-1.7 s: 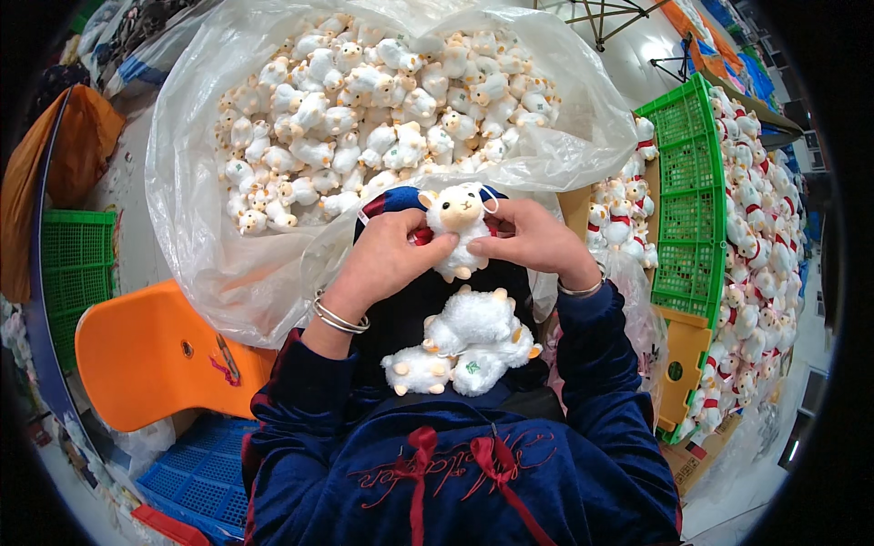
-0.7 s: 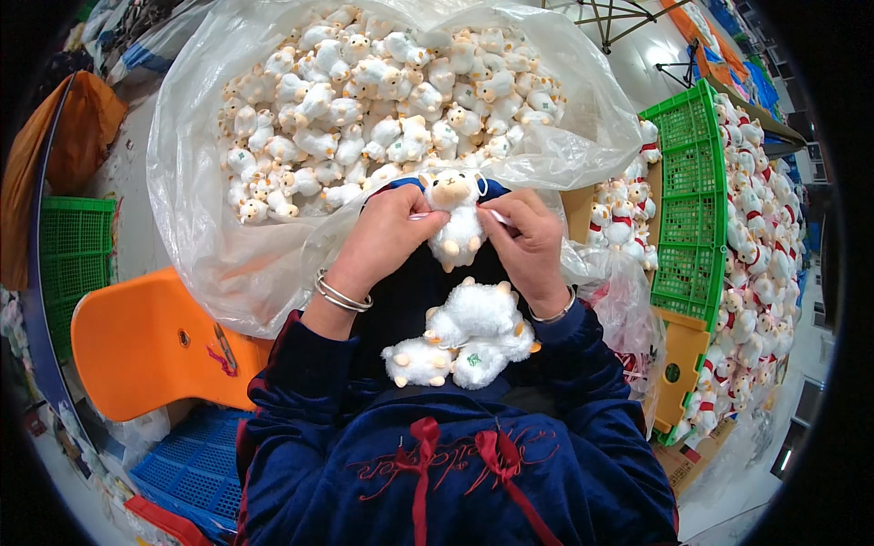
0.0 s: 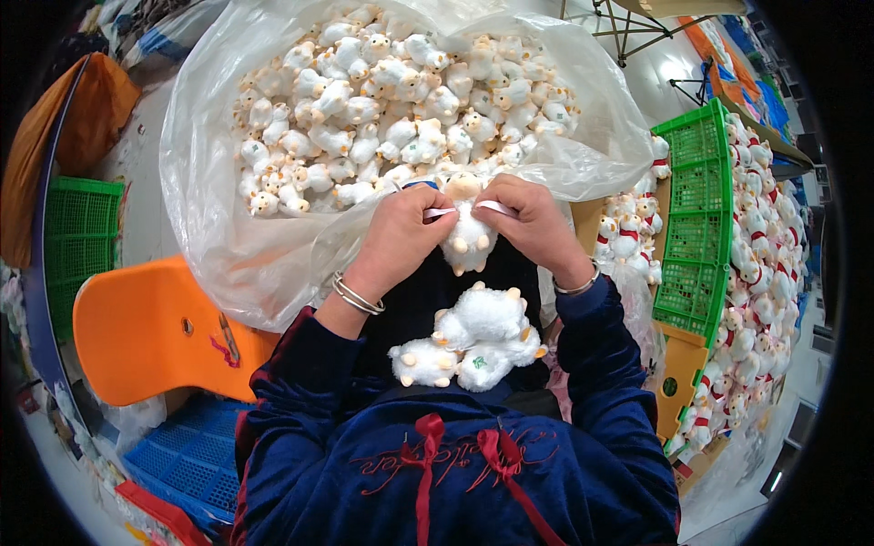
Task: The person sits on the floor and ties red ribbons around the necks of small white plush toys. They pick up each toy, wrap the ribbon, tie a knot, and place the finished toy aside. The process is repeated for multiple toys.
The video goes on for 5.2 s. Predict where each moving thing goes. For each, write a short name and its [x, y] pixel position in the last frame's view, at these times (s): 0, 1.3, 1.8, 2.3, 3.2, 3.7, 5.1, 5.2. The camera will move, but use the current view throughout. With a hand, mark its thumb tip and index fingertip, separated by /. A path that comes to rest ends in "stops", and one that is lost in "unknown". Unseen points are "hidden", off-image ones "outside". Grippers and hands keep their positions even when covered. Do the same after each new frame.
white plush alpaca toy: [466, 224] [474, 236] [477, 240] [478, 239] stops
red ribbon with pale pink ends: [464, 209] [465, 194] [468, 201] [473, 189] [484, 209] [485, 210] stops
left hand: [451, 217]/[444, 214] [475, 217]/[473, 211] [479, 211]/[477, 205] [478, 213]/[469, 212] [479, 214]/[477, 206] [476, 216]/[475, 205] [475, 220]/[472, 214] [478, 223]/[474, 216]
right hand: [477, 216]/[481, 209] [466, 204]/[466, 196] [470, 205]/[467, 203] [474, 199]/[478, 189] [532, 167]/[522, 158] [524, 196]/[521, 211] [496, 221]/[490, 215] [503, 217]/[500, 218]

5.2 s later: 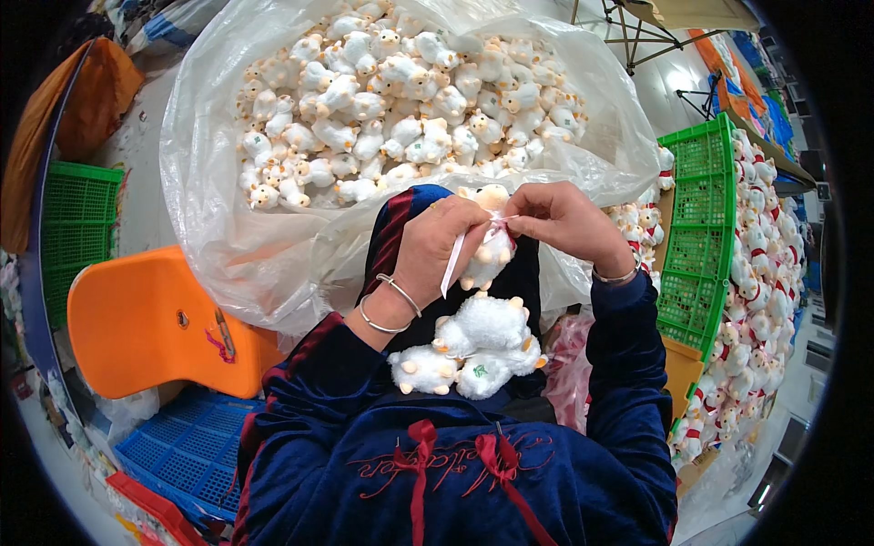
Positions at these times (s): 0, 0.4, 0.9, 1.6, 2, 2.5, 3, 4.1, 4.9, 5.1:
red ribbon with pale pink ends: [494, 221] [498, 223] [492, 223] [490, 236] [495, 234] [498, 223] [499, 224] [518, 226] stops
left hand: [484, 229]/[480, 222] [484, 232]/[487, 225] [477, 229]/[479, 223] [484, 255]/[492, 254] [493, 250]/[484, 247] [491, 234]/[486, 231] [493, 234]/[494, 231] [511, 231]/[513, 221] [505, 236]/[502, 234] [501, 239]/[500, 235]
right hand: [510, 224]/[506, 225] [530, 190]/[526, 206] [508, 215]/[521, 219] [497, 245]/[502, 233] [496, 242]/[500, 232] [500, 232]/[505, 231] [503, 226]/[502, 231] [523, 221]/[519, 227] [608, 193]/[583, 206] [565, 207]/[539, 217]

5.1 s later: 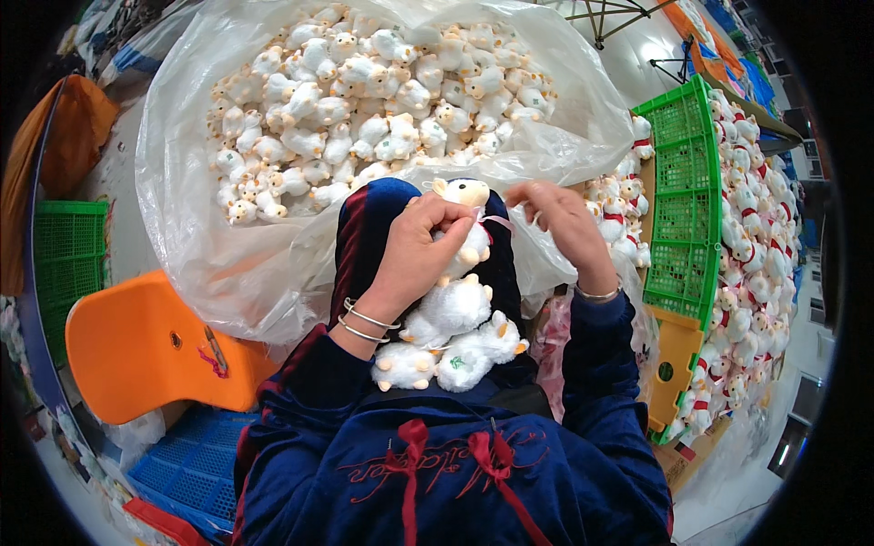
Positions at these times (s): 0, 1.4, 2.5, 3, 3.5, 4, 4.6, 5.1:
left hand: [467, 225]/[466, 222] [472, 222]/[472, 218] [477, 226]/[471, 222] [482, 227]/[477, 222] [478, 218]/[469, 218] [478, 212]/[470, 217] [472, 208]/[464, 218] [469, 215]/[464, 219]
right hand: [531, 185]/[507, 199] [491, 222]/[489, 213] [481, 208]/[488, 208] [490, 204]/[495, 206] [482, 210]/[483, 203] [485, 225]/[483, 217] [482, 218]/[483, 207] [481, 219]/[483, 211]

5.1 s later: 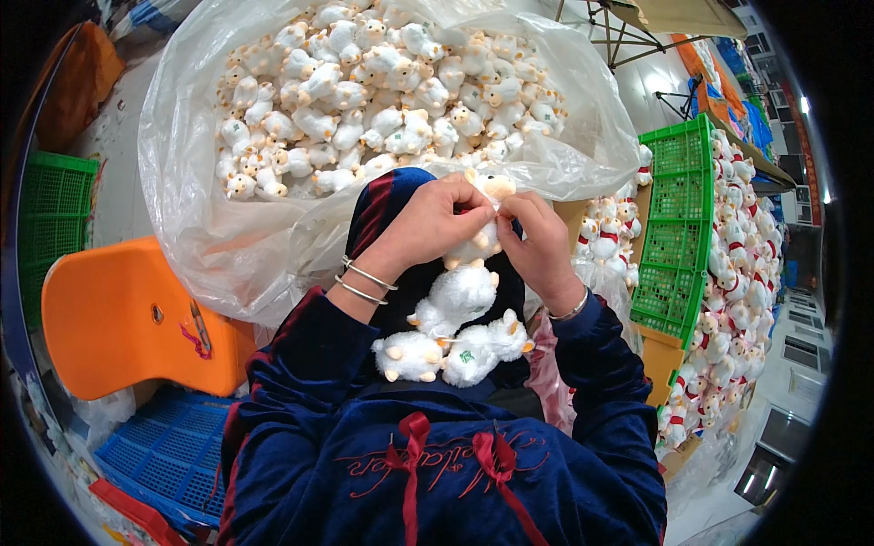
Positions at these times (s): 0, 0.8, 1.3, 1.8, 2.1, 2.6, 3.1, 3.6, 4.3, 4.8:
red ribbon with pale pink ends: [496, 210] [494, 221] [494, 217] [499, 219] [494, 225] [493, 227] [492, 225] [489, 225] [488, 227] [478, 225]
left hand: [489, 215]/[481, 218] [483, 224]/[481, 219] [480, 224]/[470, 217] [479, 218]/[470, 217] [479, 224]/[470, 219] [480, 230]/[473, 222] [484, 229]/[480, 223] [478, 226]/[471, 224] [476, 216]/[462, 217] [467, 219]/[456, 222]
right hand: [498, 220]/[502, 213] [494, 225]/[503, 220] [501, 227]/[510, 218] [548, 205]/[525, 209] [507, 242]/[512, 235] [529, 225]/[524, 229] [495, 232]/[500, 233] [499, 229]/[501, 237] [497, 226]/[490, 234] [489, 228]/[484, 235]

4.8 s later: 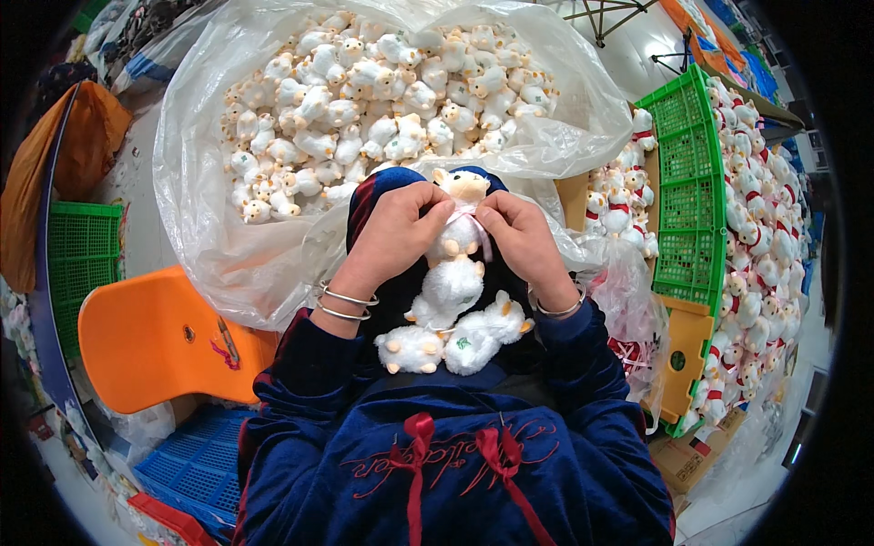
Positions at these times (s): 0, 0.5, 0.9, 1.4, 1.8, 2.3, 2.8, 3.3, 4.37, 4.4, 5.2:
white plush alpaca toy: [449, 289] [449, 289] [449, 289] [449, 289] [449, 289] [449, 289] [449, 289] [449, 289] [436, 264] [435, 259] [415, 225]
left hand: [450, 207]/[443, 212] [451, 213]/[444, 216] [446, 214]/[439, 220] [459, 224]/[444, 219] [459, 229]/[443, 225] [449, 220]/[441, 228] [456, 220]/[436, 226] [445, 229]/[447, 220] [444, 265]/[426, 221] [442, 256]/[421, 214] [433, 217]/[386, 188]
right hand: [475, 212]/[474, 221] [473, 207]/[475, 222] [476, 212]/[477, 224] [484, 226]/[488, 225] [475, 221]/[479, 228] [478, 214]/[476, 226] [473, 217]/[471, 226] [461, 228]/[486, 189] [530, 261]/[530, 254] [526, 262]/[525, 254] [479, 297]/[478, 295]

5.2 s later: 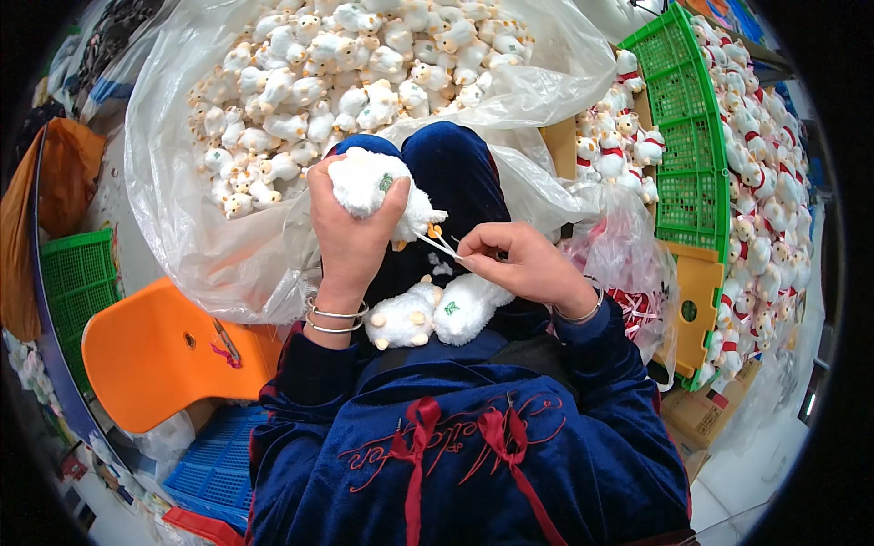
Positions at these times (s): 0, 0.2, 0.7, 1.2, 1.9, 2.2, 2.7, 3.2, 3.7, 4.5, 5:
white plush alpaca toy: [384, 194] [384, 189] [392, 186] [396, 186] [403, 192] [407, 194] [410, 190] [415, 191] [416, 221] [413, 224] [412, 276]
red ribbon with pale pink ends: hidden hidden hidden hidden hidden hidden hidden hidden [613, 308] [673, 299] [485, 370]
left hand: [403, 182]/[348, 159] [407, 177]/[353, 155] [416, 174]/[361, 150] [422, 175]/[366, 154] [432, 180]/[378, 157] [435, 182]/[382, 157] [442, 248]/[445, 233] [400, 232]/[401, 228] [412, 240]/[414, 230] [410, 230]/[412, 227] [391, 312]/[422, 238]
right hand: [465, 261]/[465, 259] [463, 237]/[459, 235] [459, 229]/[449, 220] [458, 247]/[465, 235] [464, 243]/[454, 230] [458, 247]/[456, 241] [453, 241]/[458, 243] [519, 242]/[514, 237] [613, 309]/[621, 312] [703, 291]/[695, 292] [562, 330]/[534, 331]

